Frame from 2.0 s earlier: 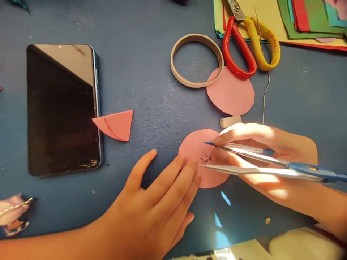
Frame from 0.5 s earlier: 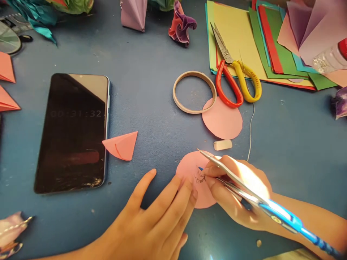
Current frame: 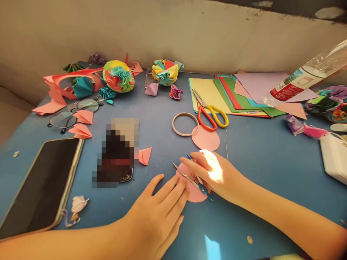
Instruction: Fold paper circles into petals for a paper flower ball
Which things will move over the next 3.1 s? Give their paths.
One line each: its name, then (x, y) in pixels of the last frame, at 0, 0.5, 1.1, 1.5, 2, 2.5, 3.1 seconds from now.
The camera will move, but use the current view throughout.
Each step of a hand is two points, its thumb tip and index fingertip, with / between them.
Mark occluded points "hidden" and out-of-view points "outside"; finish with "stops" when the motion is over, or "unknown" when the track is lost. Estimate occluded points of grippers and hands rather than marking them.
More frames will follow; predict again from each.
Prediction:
blue and silver drawing compass: (194, 179) (199, 183) (199, 183) (199, 183) (198, 175) (209, 182) (216, 178)
thin beige tape roll: (185, 124) (193, 124) hidden hidden hidden hidden hidden
left hand: (184, 217)/(193, 196) (180, 218)/(194, 202) (184, 218)/(201, 201) (181, 217)/(195, 201) (180, 222)/(193, 199) (181, 222)/(191, 199) (180, 221)/(190, 197)
right hand: (200, 165)/(185, 163) (210, 139)/(205, 140) outside (272, 138)/(267, 134) (208, 170)/(193, 166) (222, 172)/(217, 175) (217, 166)/(223, 175)

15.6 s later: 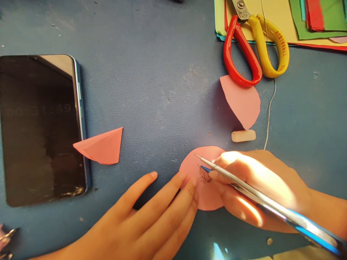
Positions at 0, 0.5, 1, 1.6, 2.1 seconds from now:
blue and silver drawing compass: hidden hidden (286, 159) (280, 222) (276, 212)
small white eraser: (243, 136) (243, 136) (243, 136) (204, 169) (205, 165)

